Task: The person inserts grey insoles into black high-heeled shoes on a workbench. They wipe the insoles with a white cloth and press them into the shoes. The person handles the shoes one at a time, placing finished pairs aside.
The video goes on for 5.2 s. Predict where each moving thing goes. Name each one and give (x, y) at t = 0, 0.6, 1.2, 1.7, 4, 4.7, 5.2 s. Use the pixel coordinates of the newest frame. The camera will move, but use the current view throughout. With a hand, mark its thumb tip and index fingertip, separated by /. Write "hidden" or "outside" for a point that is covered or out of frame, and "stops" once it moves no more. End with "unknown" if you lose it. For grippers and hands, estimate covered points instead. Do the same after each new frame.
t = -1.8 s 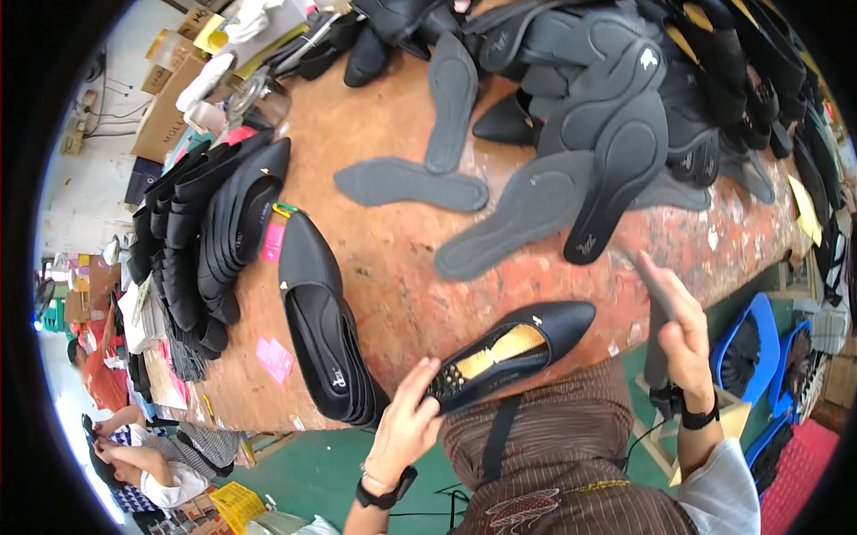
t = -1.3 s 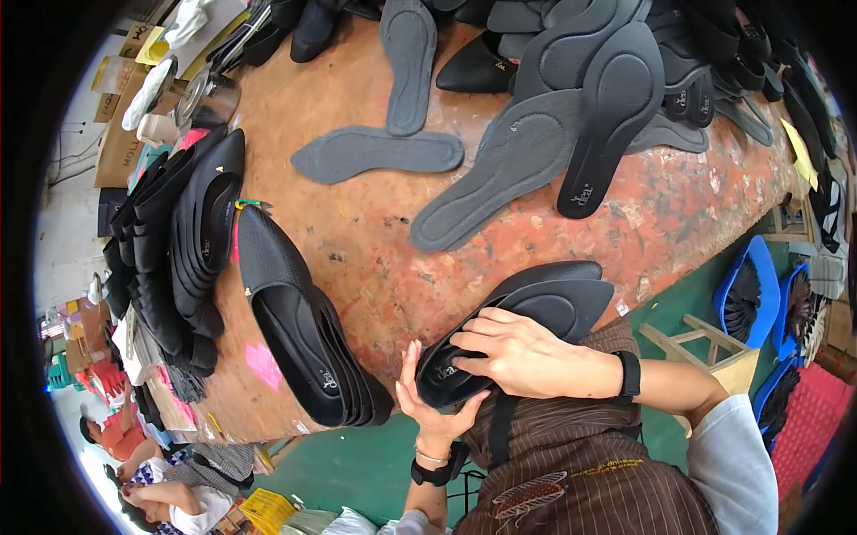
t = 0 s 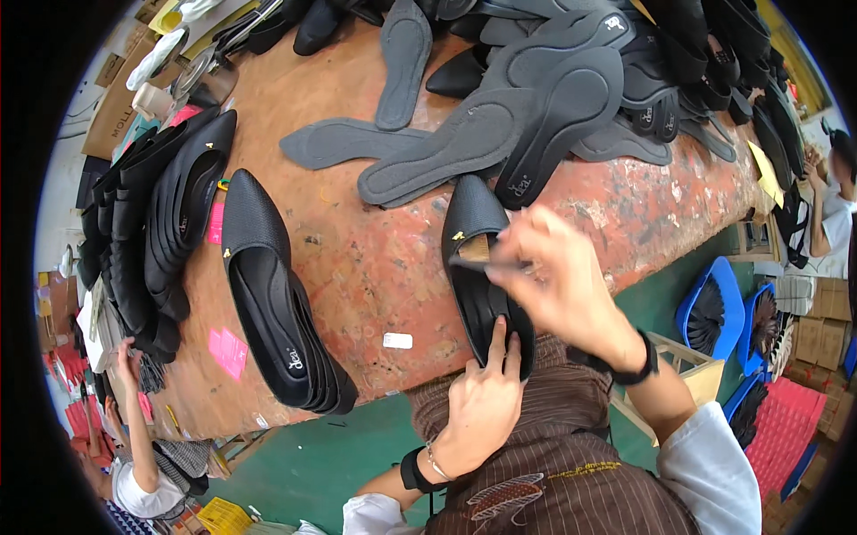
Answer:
black pointed shoe: (482, 267) (487, 257) (484, 250) (477, 251) hidden hidden hidden
dark grey insole: (565, 123) (565, 123) (565, 123) (565, 123) (421, 247) (697, 192) (674, 218)
dark grey insole: (556, 51) (556, 51) (556, 51) (556, 51) (412, 265) (466, 151) (466, 151)
dark grey insole: (449, 147) (449, 147) (449, 147) (449, 147) (355, 148) (336, 130) (336, 130)
left hand: (520, 384)/(507, 349) (523, 381)/(506, 345) (522, 381)/(503, 358) (528, 376)/(507, 354) (246, 229)/(245, 201) (300, 92)/(234, 101) (333, 23)/(314, 36)
right hand: (503, 280)/(505, 253) (499, 293)/(490, 252) (489, 304)/(476, 261) (475, 267)/(473, 258) (482, 248)/(422, 210) (750, 169)/(733, 148) (716, 186)/(667, 172)

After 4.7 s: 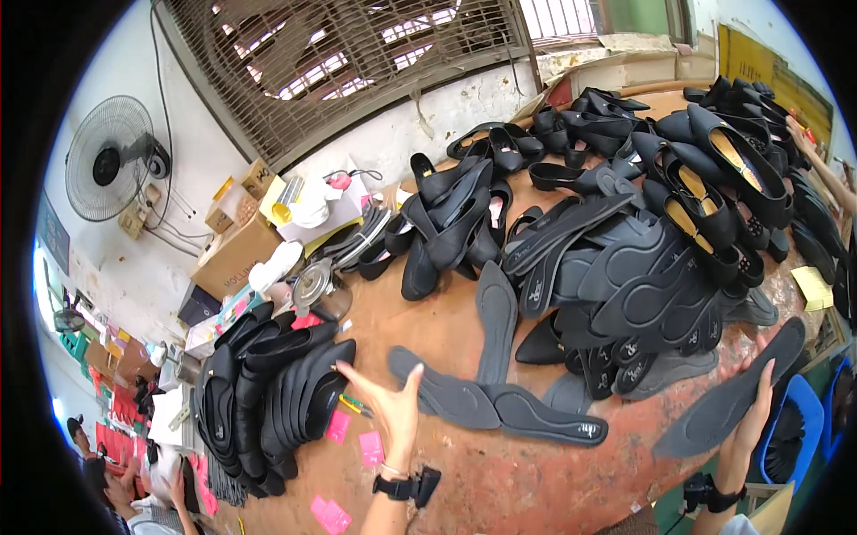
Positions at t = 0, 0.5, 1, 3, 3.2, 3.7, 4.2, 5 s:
black pointed shoe: hidden (446, 281) (489, 520) (533, 479) (531, 480) (531, 477) (510, 489) hidden
dark grey insole: (730, 395) (708, 427) (547, 515) (534, 500) (530, 504) (535, 505) (509, 517) hidden
dark grey insole: (542, 416) (542, 416) (542, 416) (542, 416) (542, 416) (542, 416) (542, 416) (564, 414)
dark grey insole: (442, 391) (442, 391) (442, 391) (442, 391) (442, 391) (442, 391) (442, 391) (500, 369)
left hand: (417, 360)/(362, 351) (439, 311)/(425, 317) outside outside outside outside outside (428, 269)/(400, 273)
right hand: (771, 361)/(761, 339) (744, 386)/(703, 389) outside (542, 508)/(532, 486) (538, 497)/(531, 466) (530, 488)/(533, 475) (520, 507)/(509, 505) (597, 445)/(608, 428)

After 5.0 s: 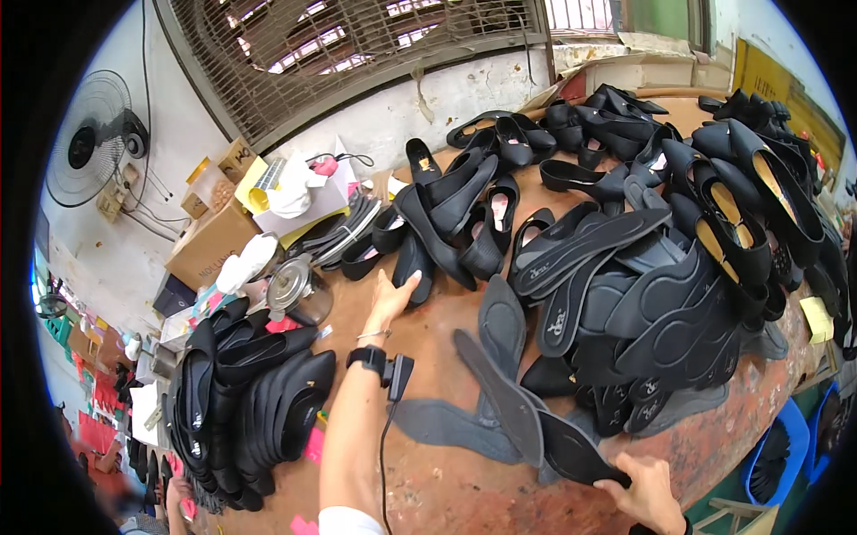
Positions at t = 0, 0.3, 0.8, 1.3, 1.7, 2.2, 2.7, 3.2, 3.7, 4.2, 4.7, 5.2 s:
black pointed shoe: (414, 265) (419, 321) (438, 480) (438, 480) (438, 480) (438, 480) (438, 480) (428, 476) outside outside outside outside
dark grey insole: (569, 448) (584, 462) (574, 530) (615, 509) (646, 495) (647, 501) (724, 517) (724, 506) (650, 533) outside outside outside
dark grey insole: (502, 397) (519, 410) (529, 452) (493, 470) (511, 411) (555, 441) stops
grey insole: hidden hidden hidden (563, 486) (605, 437) (613, 444) (623, 475) (616, 476) stops
left hand: (422, 273)/(390, 274) (431, 347)/(414, 341) (543, 521)/(530, 493) (421, 510)/(439, 501) (470, 490)/(444, 466) (625, 476)/(626, 446) (613, 476)/(623, 455) (419, 523)/(409, 522) outside outside outside outside
right hand: (603, 482)/(616, 465) (612, 494)/(619, 486) outside (653, 529)/(656, 524) (660, 516)/(660, 504) (660, 520)/(668, 512) (721, 533)/(754, 499) (728, 518)/(720, 490) outside/(646, 491) outside outside outside

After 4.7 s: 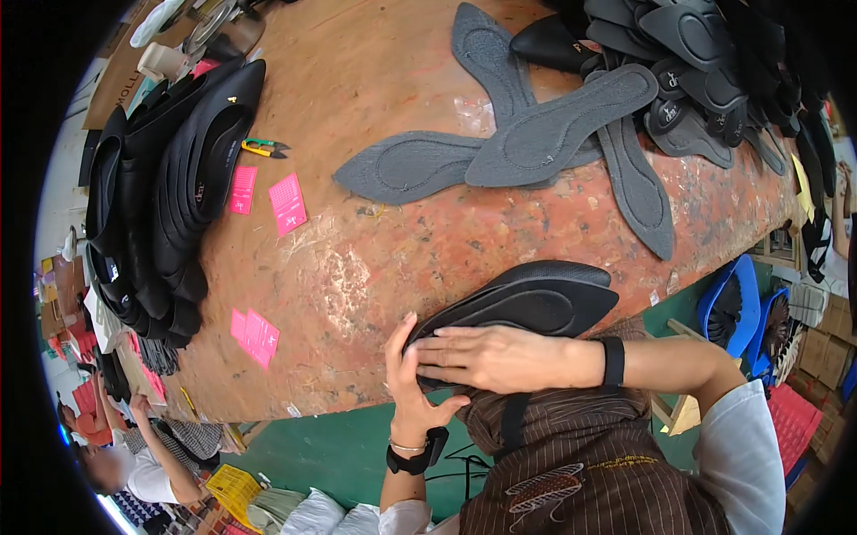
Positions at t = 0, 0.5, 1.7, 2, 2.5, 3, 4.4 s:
black pointed shoe: (495, 314) (505, 303) (550, 248) (552, 244) (549, 245) (74, 293) hidden
dark grey insole: (516, 321) (529, 289) (554, 277) (553, 277) (550, 292) hidden hidden
dark grey insole: (560, 128) (560, 128) (560, 128) (560, 128) (560, 128) (543, 132) (736, 135)
left hand: (473, 396)/(408, 340) (490, 366)/(465, 344) (561, 384)/(558, 347) (563, 382)/(559, 347) (568, 378)/(568, 343) (123, 369)/(104, 352) outside
right hand: (464, 376)/(430, 361) (519, 318)/(501, 292) (564, 309)/(559, 257) (556, 305)/(552, 251) (551, 269)/(548, 252) (566, 143)/(564, 157) (745, 154)/(713, 136)

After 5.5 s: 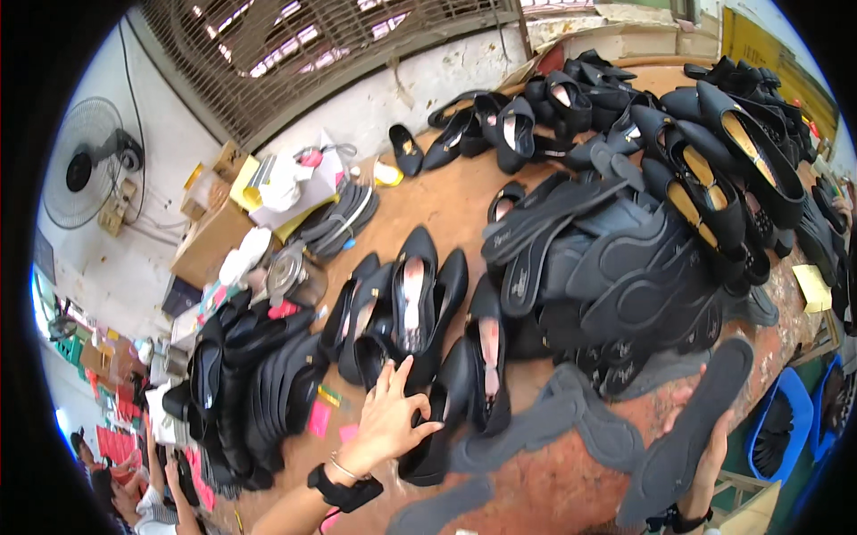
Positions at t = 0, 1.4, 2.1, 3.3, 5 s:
dark grey insole: (690, 431) outside outside (537, 499) hidden
black pointed shoe: (435, 415) (517, 531) (519, 531) (533, 510) hidden
left hand: (442, 426)/(424, 411) outside outside (511, 485)/(509, 483) (563, 505)/(563, 493)
right hand: (734, 407)/(703, 371) outside outside (561, 462)/(564, 438) (271, 246)/(274, 231)

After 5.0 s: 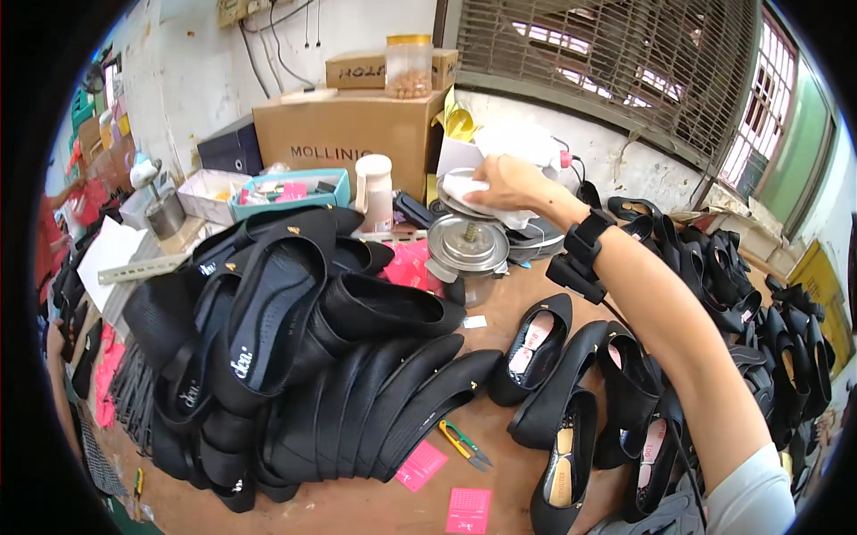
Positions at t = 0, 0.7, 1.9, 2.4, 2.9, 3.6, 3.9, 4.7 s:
rolled white cloth: (485, 198) (474, 198) outside outside outside outside outside outside
right hand: (474, 196)/(478, 182) (475, 214)/(467, 209) outside/(712, 526) outside outside outside (663, 531)/(662, 525) outside/(669, 528)

